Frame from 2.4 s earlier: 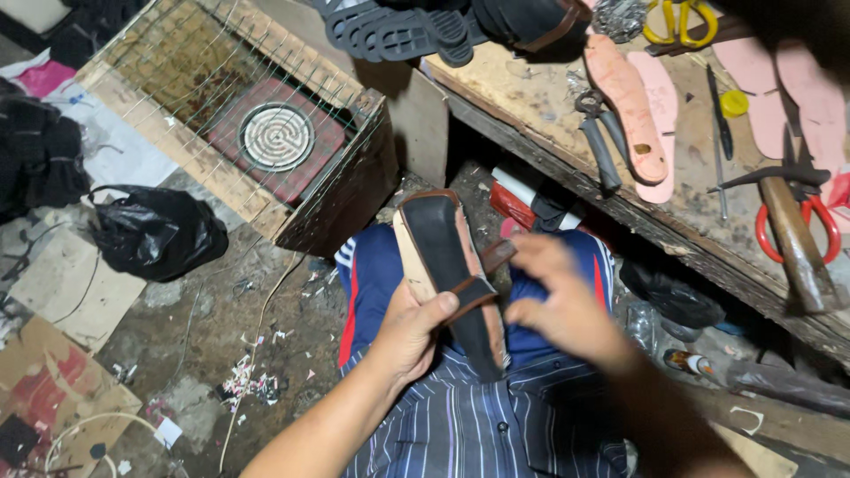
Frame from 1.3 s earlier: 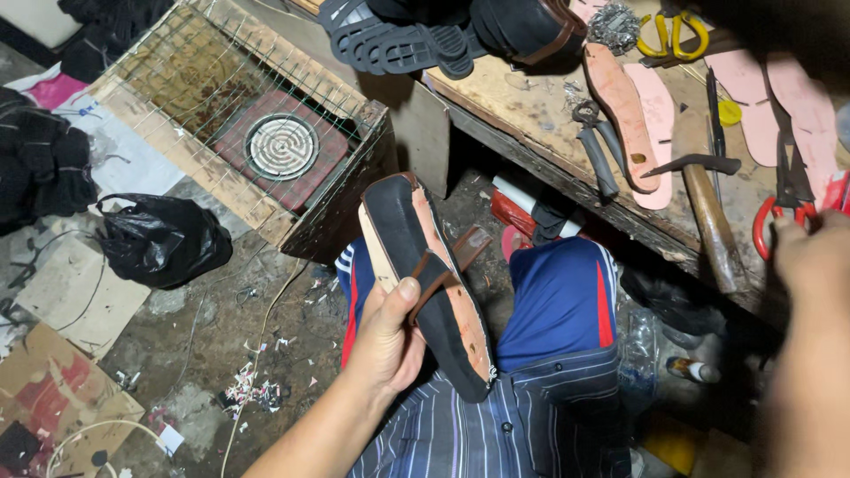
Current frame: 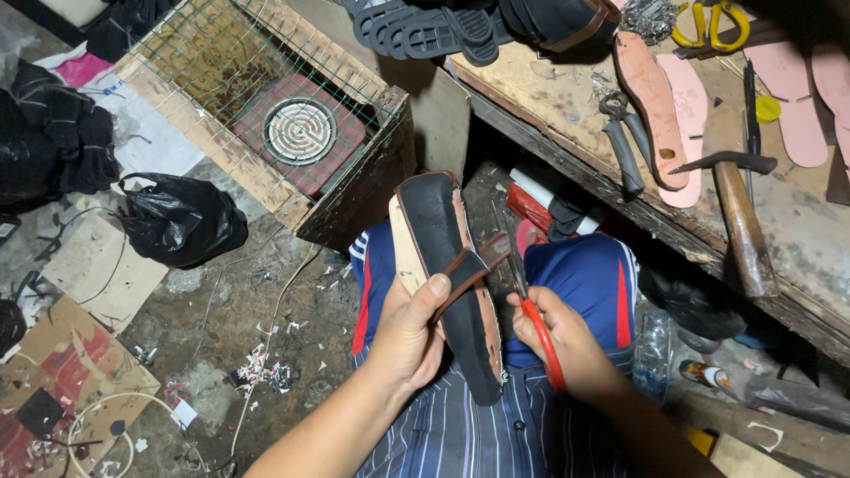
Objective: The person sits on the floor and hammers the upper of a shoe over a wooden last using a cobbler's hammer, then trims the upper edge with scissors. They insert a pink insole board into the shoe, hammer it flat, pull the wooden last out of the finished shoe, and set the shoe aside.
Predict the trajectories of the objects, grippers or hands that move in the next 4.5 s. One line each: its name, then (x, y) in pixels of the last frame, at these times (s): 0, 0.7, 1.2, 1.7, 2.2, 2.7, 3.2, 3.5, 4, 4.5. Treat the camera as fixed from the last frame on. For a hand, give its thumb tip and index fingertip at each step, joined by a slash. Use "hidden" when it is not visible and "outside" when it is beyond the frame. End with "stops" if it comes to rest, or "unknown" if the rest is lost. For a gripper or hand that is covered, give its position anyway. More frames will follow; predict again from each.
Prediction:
black shoe with brown strap on a wooden last: (446, 281) (439, 265) (438, 272) (437, 269) (465, 264) (481, 274) (491, 279) stops
red-handled scissors: (526, 303) (513, 306) (535, 303) (824, 231) (757, 260) stops
left hand: (442, 277)/(454, 246) (460, 269)/(452, 242) (457, 274)/(448, 248) (448, 284)/(450, 243) (485, 303)/(486, 253) (479, 301)/(450, 232) (481, 304)/(484, 251) (479, 304)/(481, 253) (476, 308)/(479, 261) (480, 310)/(482, 285)
right hand: (516, 321)/(510, 302) (506, 333)/(499, 300) (518, 325)/(524, 321) (770, 262)/(822, 222) (487, 327)/(501, 247) (502, 311)/(495, 250) (516, 264)/(505, 252) (516, 264)/(502, 253) (516, 278)/(499, 260) (513, 291)/(494, 268)

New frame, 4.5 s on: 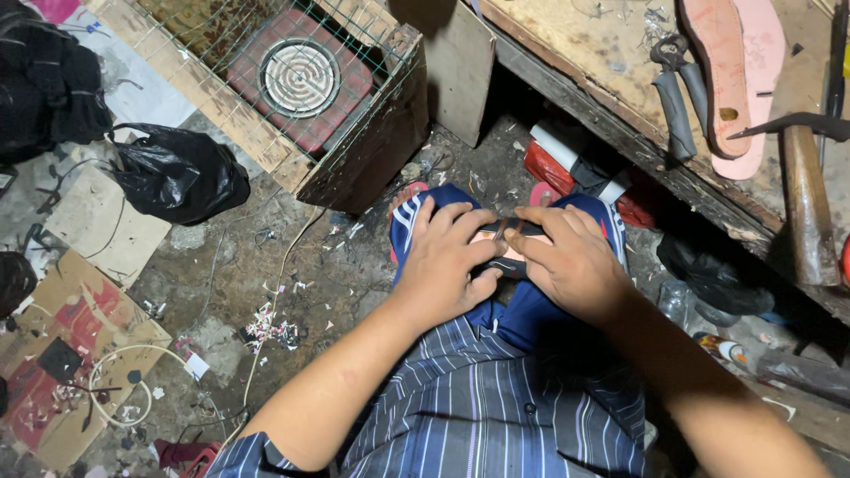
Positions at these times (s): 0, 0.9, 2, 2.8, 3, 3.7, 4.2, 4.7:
black shoe with brown strap on a wooden last: (502, 248) (505, 252) (523, 248) (514, 244) (515, 248) (521, 240) (523, 246) (528, 233)
cobbler's hammer with wooden handle: (806, 193) (806, 193) (797, 165) (586, 276) (578, 257) (564, 263) (739, 221) (847, 204)
left hand: (493, 280)/(497, 254) (496, 266)/(490, 255) (485, 255)/(485, 234) (498, 258)/(484, 211) (499, 265)/(483, 213) (494, 269)/(490, 209) (495, 276)/(489, 223) (507, 244)/(536, 214)
right hand: (530, 261)/(511, 236) (523, 259)/(513, 236) (725, 193)/(760, 175) (580, 302)/(600, 252) (588, 296)/(598, 253) (570, 306)/(583, 259) (708, 262)/(761, 214) (805, 248)/outside

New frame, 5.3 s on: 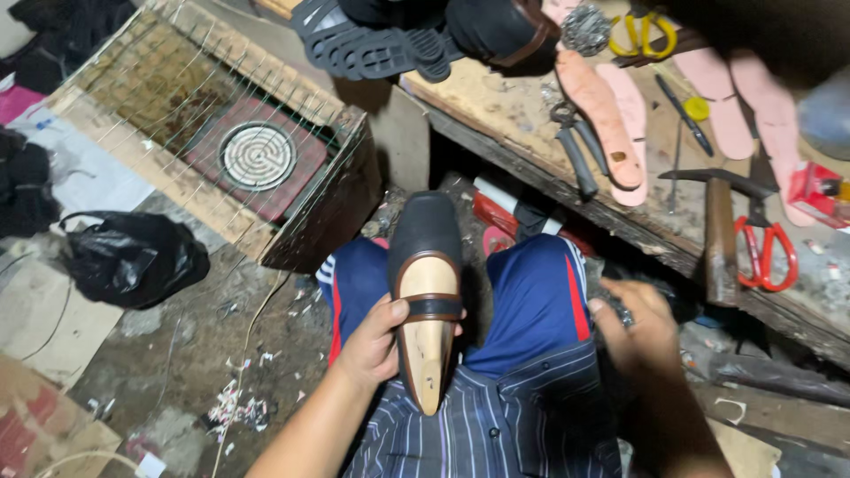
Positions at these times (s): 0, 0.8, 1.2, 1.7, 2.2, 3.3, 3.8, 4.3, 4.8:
black shoe with brown strap on a wooden last: (426, 299) (488, 215) hidden hidden hidden hidden hidden hidden hidden
stack of pink insole boards: hidden hidden hidden hidden hidden hidden outside outside (767, 260)
left hand: (400, 302)/(445, 293) (444, 273)/(442, 234) (430, 263)/(432, 243) (442, 270)/(439, 250) (430, 279)/(424, 265) (449, 316)/(457, 261) (454, 325)/(468, 269) (454, 322)/(467, 269) (430, 316)/(447, 259)
right hand: (597, 307)/(605, 283) (559, 265)/(541, 238) unknown

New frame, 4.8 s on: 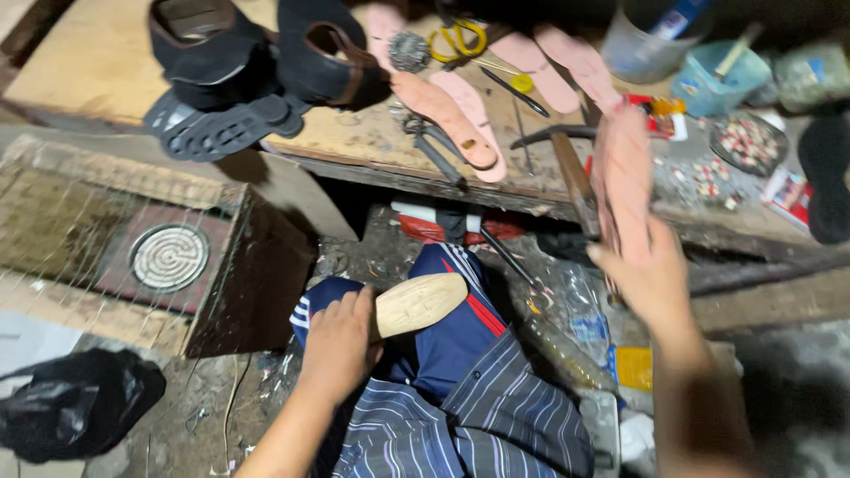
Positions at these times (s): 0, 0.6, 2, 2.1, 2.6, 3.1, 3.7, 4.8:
bare wooden shoe last: (402, 308) (374, 302) (409, 303) (408, 304) (407, 306) (392, 286) (379, 306) (402, 301)
pink insole board: hidden (535, 65) (414, 294) (413, 295) (413, 297) (397, 296) (383, 318) (407, 292)
stack of pink insole boards: (624, 189) (502, 108) (523, 124) stops
left hand: (374, 347)/(369, 289) (346, 347)/(324, 306) (370, 339)/(356, 289) (369, 340)/(356, 290) (369, 344)/(352, 291) (330, 336)/(332, 310) (317, 361)/(320, 329) (362, 330)/(350, 293)
right hand: (594, 249)/(633, 215) (523, 128)/(564, 109) (397, 326)/(373, 297) (395, 327)/(371, 298) (392, 332)/(364, 303) (448, 284)/(447, 245) (456, 293)/(456, 281) (391, 315)/(376, 280)

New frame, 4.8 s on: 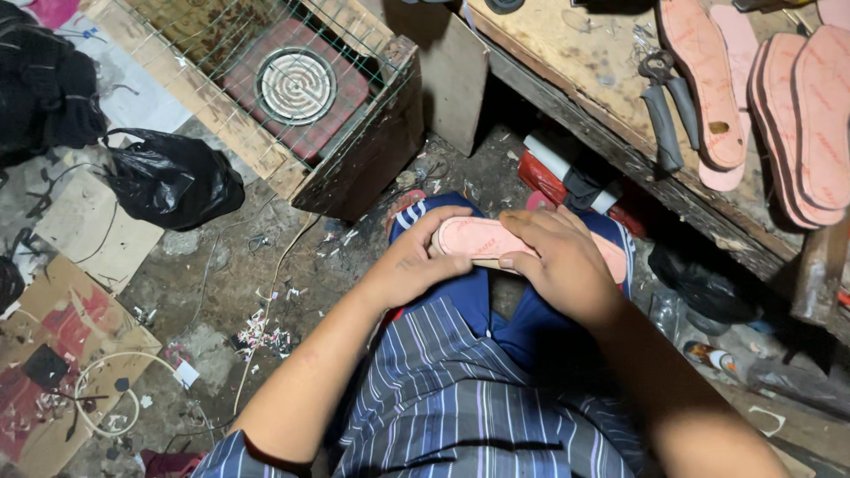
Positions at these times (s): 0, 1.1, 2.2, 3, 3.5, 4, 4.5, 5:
bare wooden shoe last: (521, 255) (534, 267) (533, 268) (528, 261) (534, 251) stops
pink insole board: (531, 248) (538, 253) (538, 254) (534, 251) (546, 246) stops
left hand: (468, 262)/(469, 217) (472, 277)/(475, 228) (474, 280)/(475, 228) (478, 277)/(479, 226) (487, 270)/(484, 219) stops
right hand: (503, 262)/(505, 218) (635, 65)/(641, 55) (623, 45)/(626, 33) (505, 212)/(503, 201) (472, 238)/(473, 233) (469, 236)/(473, 230) (454, 244)/(456, 242) (475, 242)/(475, 221)

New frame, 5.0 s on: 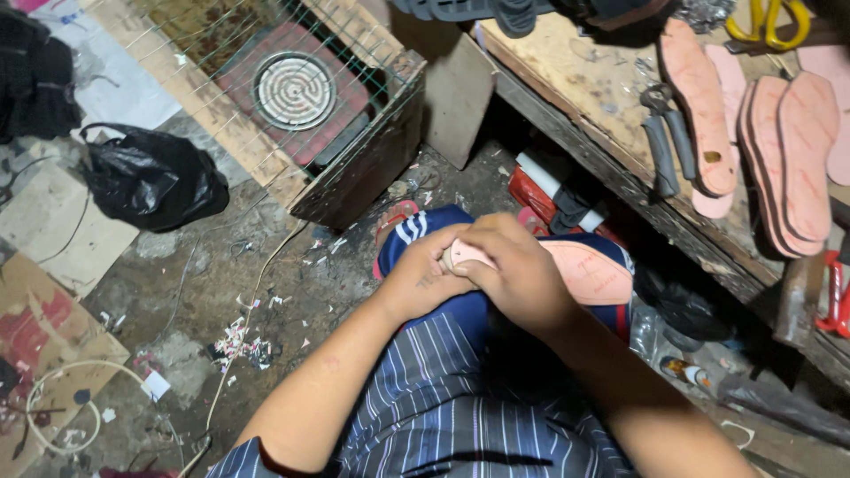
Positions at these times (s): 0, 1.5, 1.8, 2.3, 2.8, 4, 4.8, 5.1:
cobbler's hammer with wooden handle: (801, 292) (533, 284) (525, 278) (568, 306) (470, 216) (556, 299) (746, 228) outside
bare wooden shoe last: (534, 272) (530, 272) (529, 270) (520, 271) (530, 267) (511, 268) (527, 279) (556, 280)
pink insole board: (547, 267) (540, 258) (540, 258) (524, 252) (548, 261) (522, 253) (532, 261) (567, 265)
left hand: (478, 285)/(485, 238) (481, 276)/(483, 228) (481, 276)/(485, 231) (481, 273)/(484, 228) (477, 273)/(481, 237) (478, 272)/(483, 225) (467, 278)/(466, 232) (521, 285)/(539, 226)
right hand: (474, 258)/(476, 238) (537, 317)/(519, 297) (529, 324)/(525, 292) (542, 332)/(550, 295) (460, 245)/(473, 225) (539, 328)/(537, 296) (718, 280)/(758, 263) (824, 271)/outside

